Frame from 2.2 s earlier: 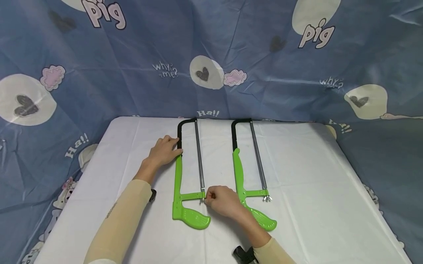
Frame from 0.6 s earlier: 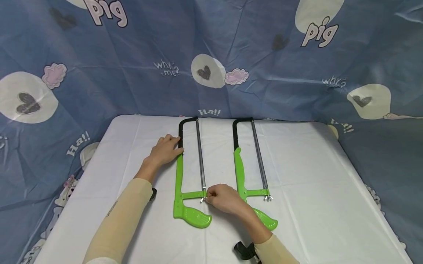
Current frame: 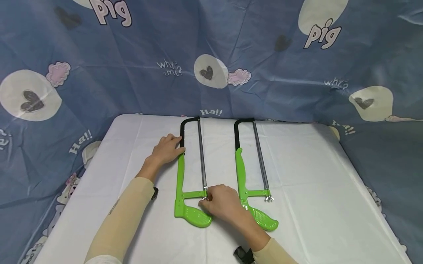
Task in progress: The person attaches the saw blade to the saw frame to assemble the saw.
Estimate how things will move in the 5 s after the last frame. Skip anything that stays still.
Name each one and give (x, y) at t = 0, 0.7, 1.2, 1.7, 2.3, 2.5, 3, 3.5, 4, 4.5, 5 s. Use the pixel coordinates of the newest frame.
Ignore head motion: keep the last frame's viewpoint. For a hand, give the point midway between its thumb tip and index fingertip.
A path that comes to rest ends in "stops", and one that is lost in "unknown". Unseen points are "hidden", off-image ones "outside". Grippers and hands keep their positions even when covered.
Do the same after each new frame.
silver wing nut: (206, 199) (205, 200) (205, 200) (205, 200) (206, 199) hidden hidden hidden hidden hidden (209, 191)
left hand: (178, 142) (178, 142) (178, 142) (178, 142) (178, 142) (178, 142) (178, 142) (178, 142) (179, 145) (180, 150) (180, 151)
right hand: (202, 203) (206, 204) (206, 201) (207, 202) (203, 202) (202, 202) (203, 203) (206, 202) (208, 202) (211, 201) (205, 195)

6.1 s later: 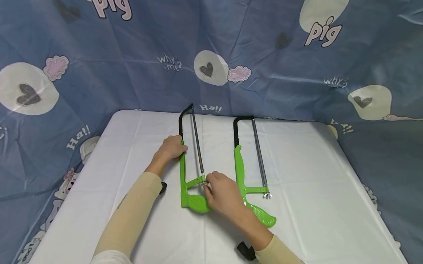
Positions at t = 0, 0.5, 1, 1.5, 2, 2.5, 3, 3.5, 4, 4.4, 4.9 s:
silver wing nut: (204, 184) hidden hidden hidden (210, 187) (206, 187) (205, 186) (205, 186) (207, 190) stops
right hand: (202, 186) (203, 183) (205, 187) (204, 193) (205, 192) (204, 191) (201, 189) (201, 189) (207, 194) (207, 194) (210, 188)

